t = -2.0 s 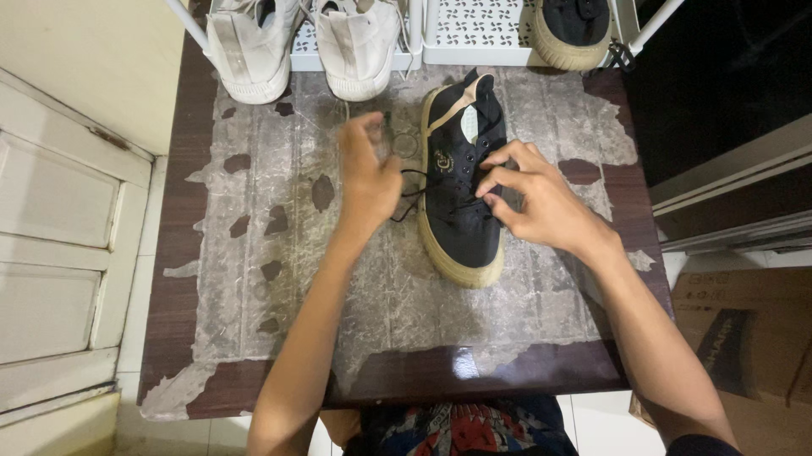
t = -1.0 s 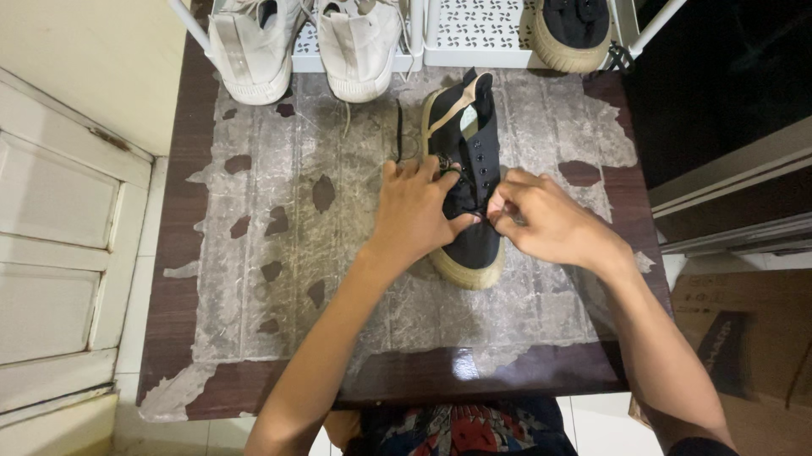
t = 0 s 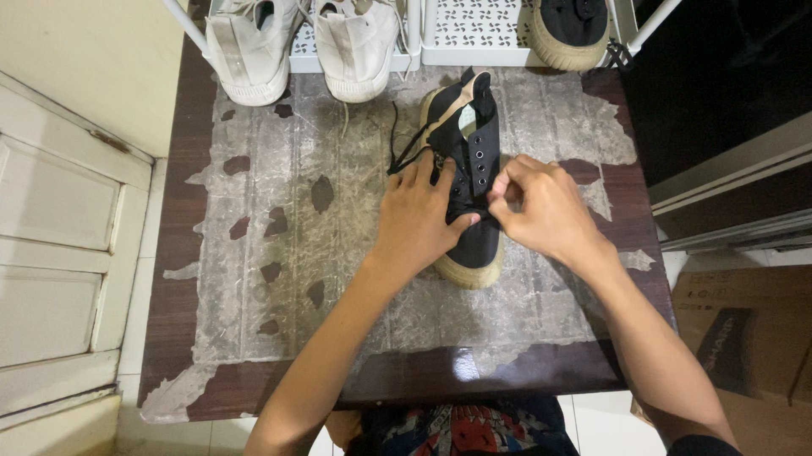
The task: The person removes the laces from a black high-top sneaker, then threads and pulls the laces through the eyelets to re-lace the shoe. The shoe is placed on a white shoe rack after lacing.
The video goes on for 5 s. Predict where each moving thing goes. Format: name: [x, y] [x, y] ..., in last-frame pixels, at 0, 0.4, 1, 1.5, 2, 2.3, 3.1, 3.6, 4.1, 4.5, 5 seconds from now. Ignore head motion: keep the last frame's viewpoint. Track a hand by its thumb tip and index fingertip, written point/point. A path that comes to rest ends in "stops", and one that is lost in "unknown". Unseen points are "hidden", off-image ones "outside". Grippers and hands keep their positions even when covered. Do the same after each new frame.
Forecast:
right hand: [499, 199]/[501, 199] [494, 208]/[501, 206] [500, 217]/[502, 217] [500, 206]/[504, 203] [507, 242]/[516, 243] [497, 220]/[507, 221] [508, 237]/[532, 240] [494, 223]/[515, 227] [508, 220]/[514, 224] [505, 242]/[519, 242] [488, 210]/[508, 210]

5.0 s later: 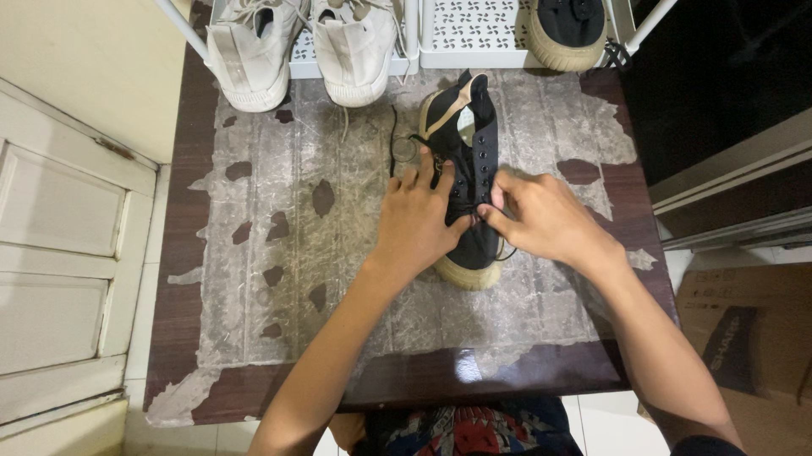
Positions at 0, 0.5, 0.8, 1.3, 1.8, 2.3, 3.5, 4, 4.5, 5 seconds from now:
right hand: [488, 210]/[507, 210] [501, 231]/[514, 233] [500, 234]/[528, 239] [491, 204]/[503, 202] [499, 236]/[514, 236] [495, 216]/[508, 225] [492, 222]/[508, 234] [493, 210]/[500, 212] [500, 234]/[523, 242] [485, 210]/[502, 216]

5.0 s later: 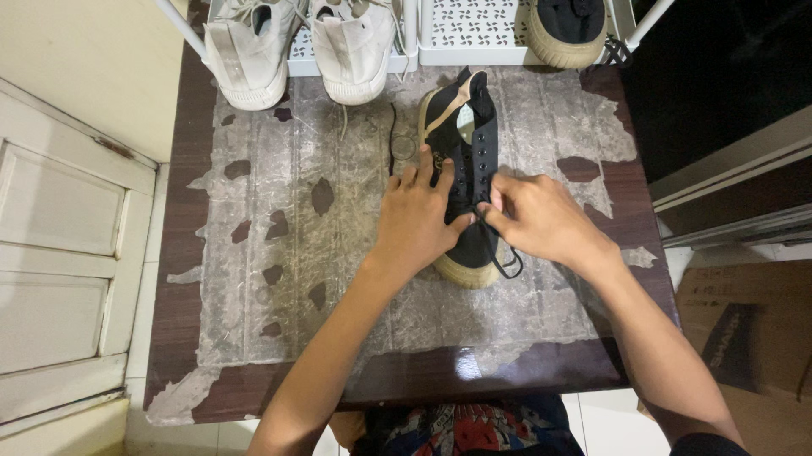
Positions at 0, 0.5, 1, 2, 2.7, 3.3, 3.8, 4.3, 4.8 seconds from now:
left hand: [469, 222]/[446, 161] [466, 222]/[446, 162] [466, 222]/[445, 162] [440, 206]/[445, 185] [445, 206]/[445, 195] [444, 207]/[443, 202] [447, 216]/[438, 213] [448, 206]/[445, 197] [444, 217]/[453, 198]
right hand: [486, 208]/[503, 213] [497, 225]/[506, 225] [498, 218]/[503, 218] [495, 199]/[510, 213] [501, 202]/[478, 186] [497, 202]/[476, 190] stops

